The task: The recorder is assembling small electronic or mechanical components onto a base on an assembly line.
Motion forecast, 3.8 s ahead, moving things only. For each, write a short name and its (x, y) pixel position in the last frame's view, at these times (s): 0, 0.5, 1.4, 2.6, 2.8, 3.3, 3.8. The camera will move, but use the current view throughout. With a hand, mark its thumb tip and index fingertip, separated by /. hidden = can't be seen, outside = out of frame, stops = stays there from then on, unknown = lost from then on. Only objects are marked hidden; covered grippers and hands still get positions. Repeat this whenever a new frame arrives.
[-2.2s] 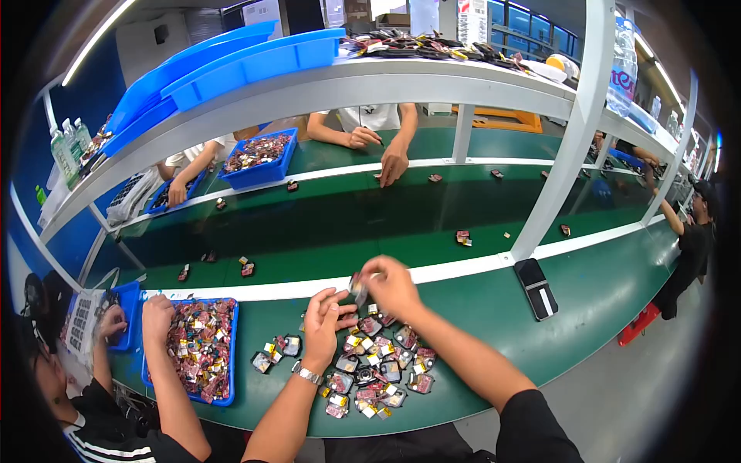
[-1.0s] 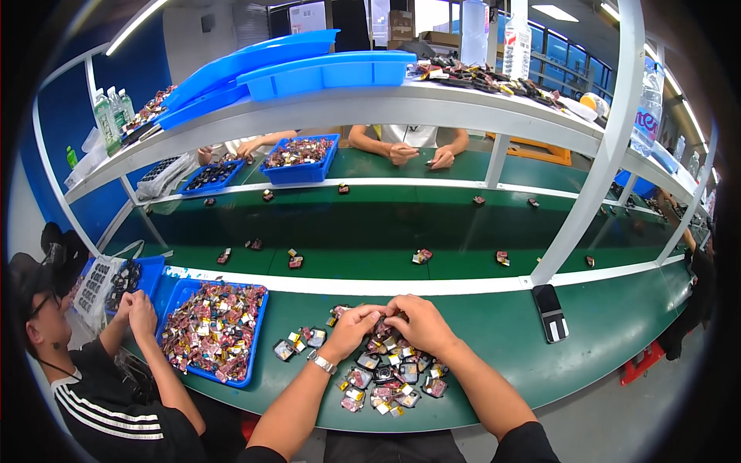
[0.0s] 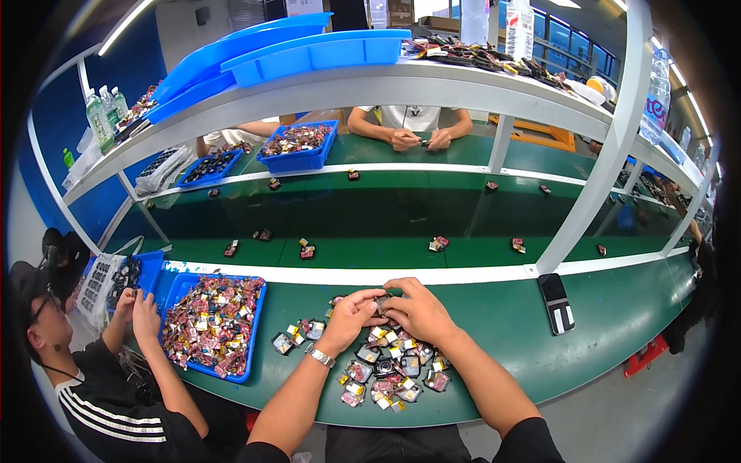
right hand: (391, 314)/(388, 308) (391, 316)/(390, 313) (381, 316)/(379, 308) (385, 308)/(384, 300) (385, 305)/(386, 298) (381, 309)/(382, 301) (379, 304)/(378, 293)

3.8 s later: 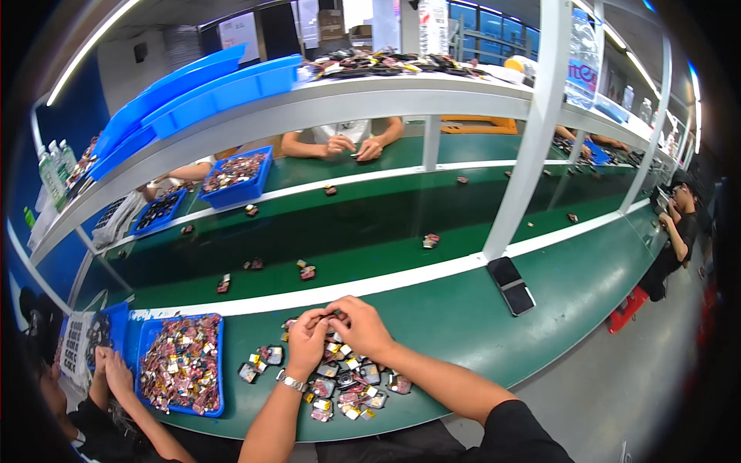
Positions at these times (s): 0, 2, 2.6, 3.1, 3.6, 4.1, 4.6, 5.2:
small black casing with red circuit board: (328, 319) (449, 234) stops
small black casing with red circuit board: (307, 272) (329, 320) (330, 317) (330, 317) (330, 318) (335, 322) (334, 321) (330, 319)
right hand: (333, 320)/(331, 309) (338, 321)/(335, 306) (340, 323)/(339, 312) (347, 326)/(342, 319) (343, 326)/(343, 322) (343, 332)/(341, 325) (340, 330)/(339, 324) (334, 330)/(330, 320)

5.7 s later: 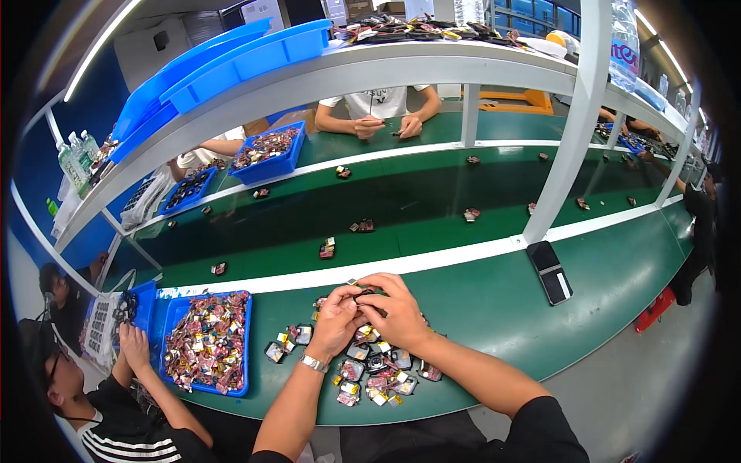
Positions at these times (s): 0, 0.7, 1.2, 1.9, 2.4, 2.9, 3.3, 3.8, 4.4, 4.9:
small black casing with red circuit board: (359, 300) (360, 298) (353, 298) (346, 300) (350, 298) (341, 302) (429, 232) (438, 231) (457, 229) (457, 229)
small black casing with red circuit board: (362, 226) (362, 226) (362, 226) (362, 226) (362, 226) (362, 226) (362, 226) (390, 213) (355, 321) (326, 320)
right hand: (365, 308)/(361, 299) (359, 310)/(355, 301) (364, 307)/(359, 299) (361, 306)/(358, 296) (361, 303)/(362, 290) (363, 299)/(366, 290) (431, 223)/(439, 220) (417, 229)/(419, 203) (378, 314)/(357, 293) (369, 312)/(367, 305)

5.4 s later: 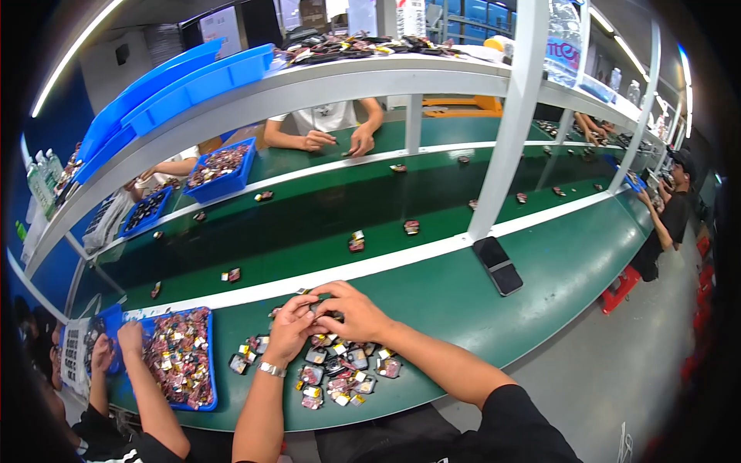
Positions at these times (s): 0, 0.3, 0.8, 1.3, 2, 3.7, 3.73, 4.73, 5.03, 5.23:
small black casing with red circuit board: (316, 309) (309, 313) (301, 313) (298, 312) (296, 310) (314, 253) stops
small black casing with red circuit board: (357, 242) (357, 242) (357, 242) (357, 242) (357, 242) (415, 227) (416, 227) (299, 311) stops
right hand: (323, 319)/(322, 314) (326, 318)/(326, 314) (329, 317)/(322, 310) (328, 317)/(322, 312) (328, 314)/(323, 306) (408, 233)/(429, 216) (409, 233)/(428, 218) (329, 311)/(322, 298) stops

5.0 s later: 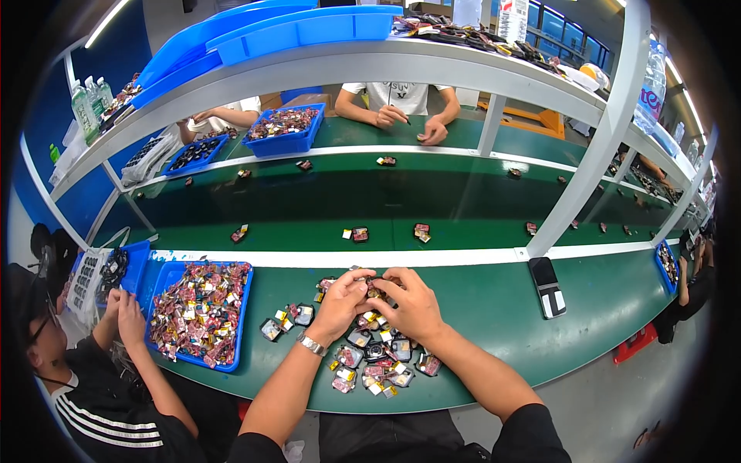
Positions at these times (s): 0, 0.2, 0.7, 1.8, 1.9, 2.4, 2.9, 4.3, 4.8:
small black casing with red circuit board: (374, 289) (373, 288) (376, 288) (383, 290) (383, 292) (382, 291) (381, 291) (400, 286) (402, 242)
left hand: (364, 287)/(374, 276) (366, 286)/(372, 274) (369, 288)/(376, 276) (368, 290)/(375, 279) (365, 290)/(374, 278) (364, 290)/(371, 279) (364, 290)/(371, 278) (365, 286)/(371, 275) (350, 275)/(355, 269)
right hand: (378, 298)/(378, 283) (382, 294)/(378, 282) (386, 296)/(387, 291) (381, 299)/(382, 293) (379, 300)/(380, 295) (376, 300)/(373, 292) (376, 302)/(373, 290) (379, 287)/(382, 278) (398, 233)/(403, 232)

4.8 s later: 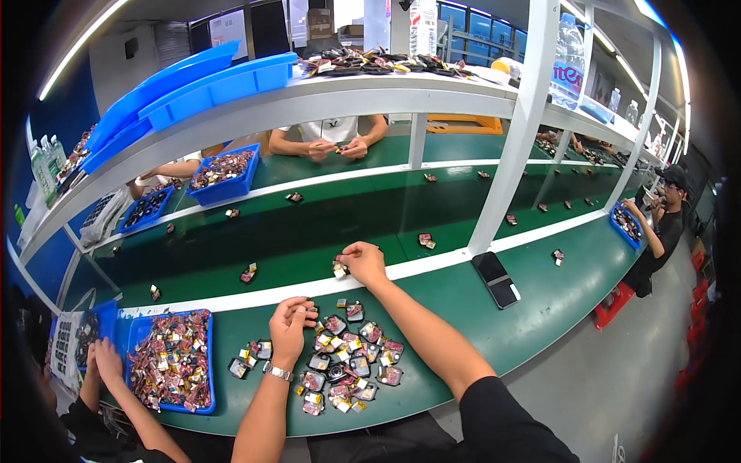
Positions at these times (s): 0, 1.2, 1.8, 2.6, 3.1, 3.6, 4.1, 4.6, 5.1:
small black casing with red circuit board: (342, 267) (365, 257) stops
small black casing with red circuit board: hidden (313, 327) (316, 316) (321, 315) (319, 317) (313, 318) (313, 315) stops
left hand: (302, 306)/(305, 299) (318, 313)/(329, 306) (324, 319)/(328, 301) (322, 318)/(326, 304) stops
right hand: (341, 259)/(346, 257) (343, 328)/(328, 307) (337, 327)/(333, 318) (332, 324)/(331, 318) (332, 324)/(329, 317) (331, 324)/(324, 316) (333, 321)/(327, 312) stops

